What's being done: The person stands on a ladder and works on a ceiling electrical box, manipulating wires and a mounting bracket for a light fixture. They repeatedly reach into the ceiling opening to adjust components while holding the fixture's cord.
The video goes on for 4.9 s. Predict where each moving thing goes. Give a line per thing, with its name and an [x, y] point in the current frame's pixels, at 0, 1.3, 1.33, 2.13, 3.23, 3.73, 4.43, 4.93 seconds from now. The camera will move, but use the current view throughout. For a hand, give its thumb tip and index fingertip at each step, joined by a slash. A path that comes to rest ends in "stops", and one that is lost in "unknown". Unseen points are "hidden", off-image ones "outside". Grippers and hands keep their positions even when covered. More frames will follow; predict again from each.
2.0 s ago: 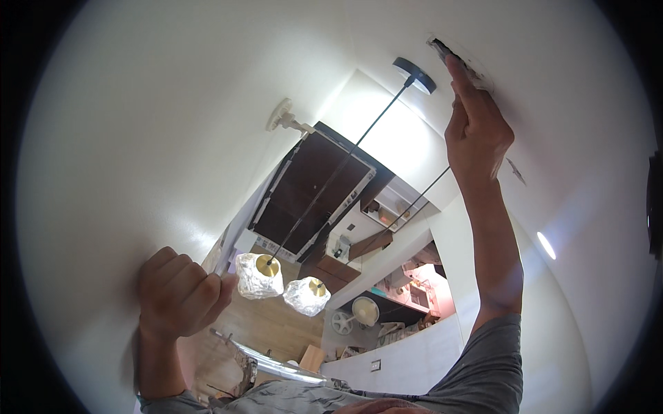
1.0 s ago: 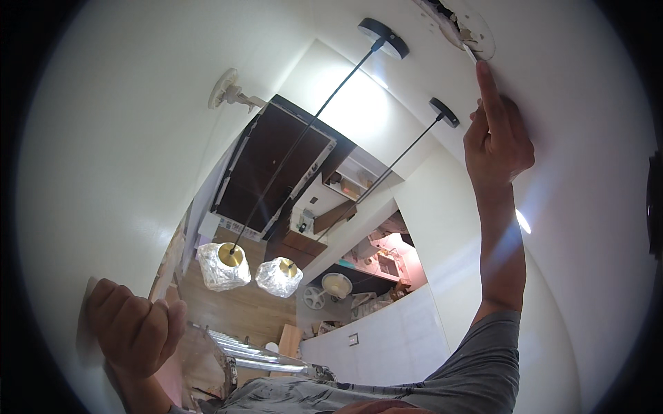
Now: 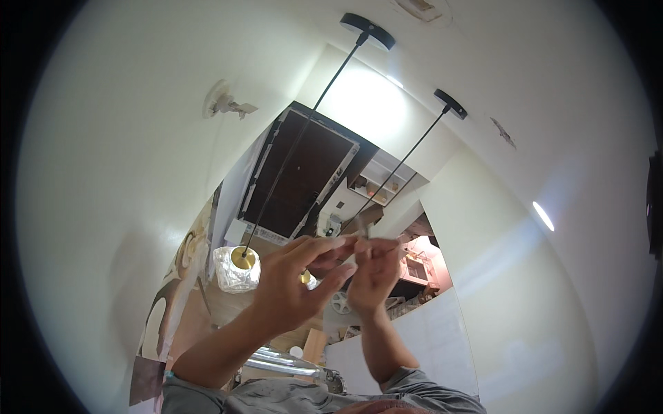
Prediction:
small metal utility blade: [364, 232] [386, 263] [393, 261] [474, 137] hidden hidden hidden hidden
left hand: [342, 269]/[334, 252] [257, 366]/[252, 355] [257, 369]/[252, 359] [219, 376]/[216, 365] stops
right hand: [363, 245]/[366, 241] [385, 273]/[382, 269] [395, 267]/[393, 264] [474, 140]/[465, 129] [495, 134]/[488, 120] [497, 135]/[483, 121] [496, 130]/[482, 114] [491, 120]/[477, 106]

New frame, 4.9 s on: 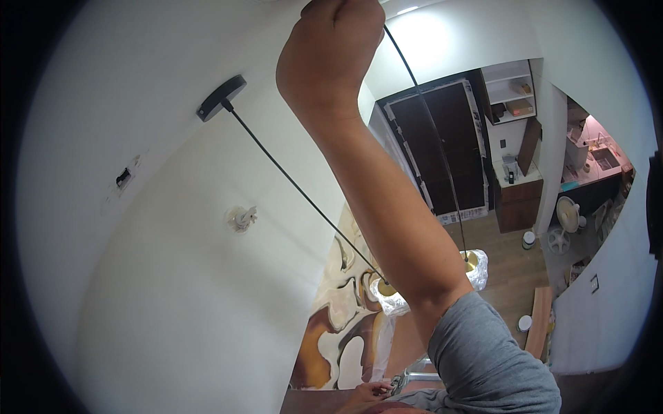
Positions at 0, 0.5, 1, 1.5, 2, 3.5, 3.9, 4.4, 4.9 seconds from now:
small metal utility blade: hidden [263, 42] [348, 8] hidden hidden outside [269, 13] [321, 31] [312, 32]
right hand: outside [266, 56]/[251, 68] [348, 17]/[314, 26] outside outside [269, 0]/[248, 25] [256, 34]/[247, 43] [329, 41]/[294, 52] [317, 8]/[287, 14]

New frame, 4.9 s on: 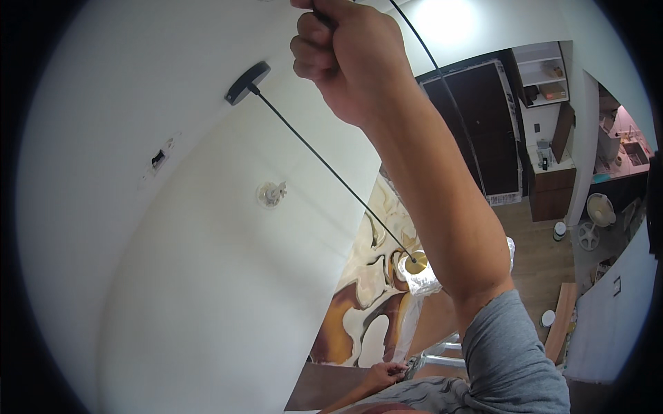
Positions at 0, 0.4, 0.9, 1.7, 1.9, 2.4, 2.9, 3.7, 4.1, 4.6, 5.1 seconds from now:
small metal utility blade: [323, 18] hidden hidden hidden hidden hidden [290, 20] outside outside outside outside
right hand: outside/[298, 4] outside/[298, 2] [313, 1]/[290, 8] [316, 3]/[300, 8] [318, 6]/[308, 7] [310, 11]/[297, 6] [284, 22]/[280, 24] outside/[355, 1] outside outside outside

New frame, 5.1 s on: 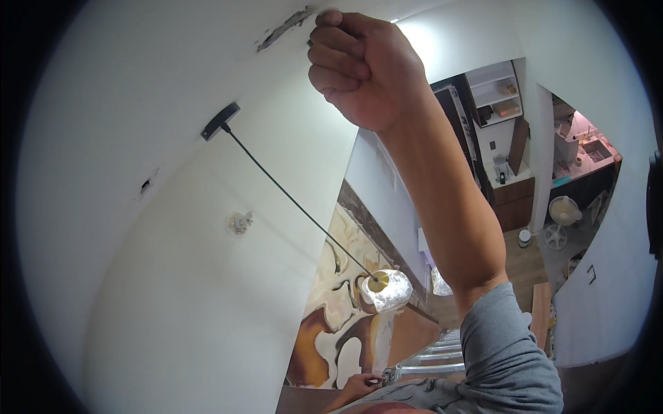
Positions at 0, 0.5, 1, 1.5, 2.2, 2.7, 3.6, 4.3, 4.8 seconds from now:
small metal utility blade: [316, 18] [320, 10] [312, 8] [330, 37] [339, 23] [347, 12] [293, 15] [291, 22] [305, 13]
left hand: [381, 385]/[383, 378] [383, 385]/[384, 378] [384, 385]/[385, 377] [384, 384]/[384, 377] [405, 375]/[401, 372] [420, 373]/[416, 366] [409, 376]/[410, 367] [412, 376]/[409, 373] [408, 377]/[406, 373]
right hand: [335, 26]/[337, 23] [331, 25]/[337, 21] [318, 23]/[320, 24] [340, 46]/[318, 61] [360, 11]/[375, 9] [354, 12]/[338, 7] [314, 4]/[285, 8] [314, 15]/[287, 18] [324, 13]/[303, 6]

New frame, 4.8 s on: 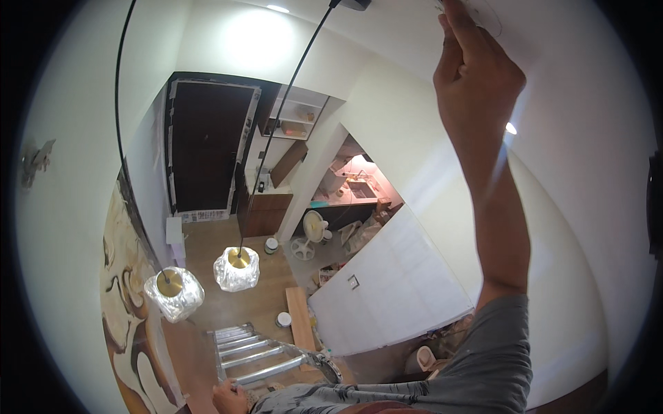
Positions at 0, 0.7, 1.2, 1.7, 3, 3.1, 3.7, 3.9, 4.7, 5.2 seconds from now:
small metal utility blade: [441, 6] [381, 189] [311, 338] [301, 343] [300, 343] [302, 338] [358, 113] [373, 62] hidden hidden
left hand: [239, 390]/[233, 386] [328, 158]/[309, 158] outside/[399, 0] [361, 7]/[337, 17] outside/[406, 1] outside/[406, 1] [382, 2]/[350, 26] [317, 17]/[263, 28] [222, 412]/[213, 397] outside/[211, 400]
right hand: [450, 26]/[451, 7] [394, 203]/[381, 204] [317, 341]/[313, 339] [307, 347]/[302, 345] [307, 347]/[302, 349] [309, 340]/[304, 342] [358, 123]/[350, 120] [376, 70]/[356, 65] [427, 21]/[409, 6] [432, 17]/outside

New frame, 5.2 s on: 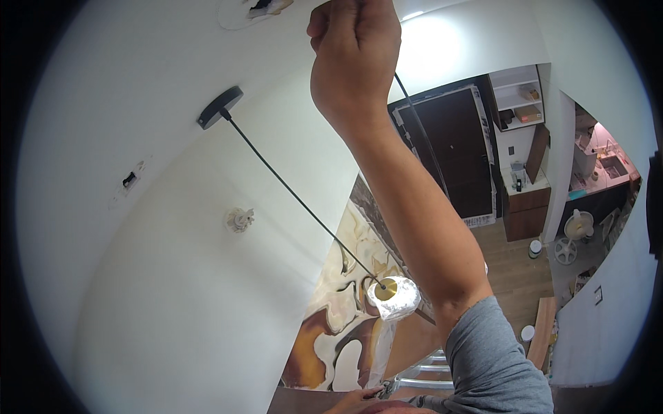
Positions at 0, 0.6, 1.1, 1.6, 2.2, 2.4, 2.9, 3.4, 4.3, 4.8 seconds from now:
small metal utility blade: hidden hidden hidden outside [323, 21] [329, 30] hidden hidden hidden hidden
right hand: outside outside/[315, 6] outside/[296, 6] outside/[288, 20] [322, 31]/[301, 51] [335, 45]/[312, 62] [366, 2]/outside outside outside outside

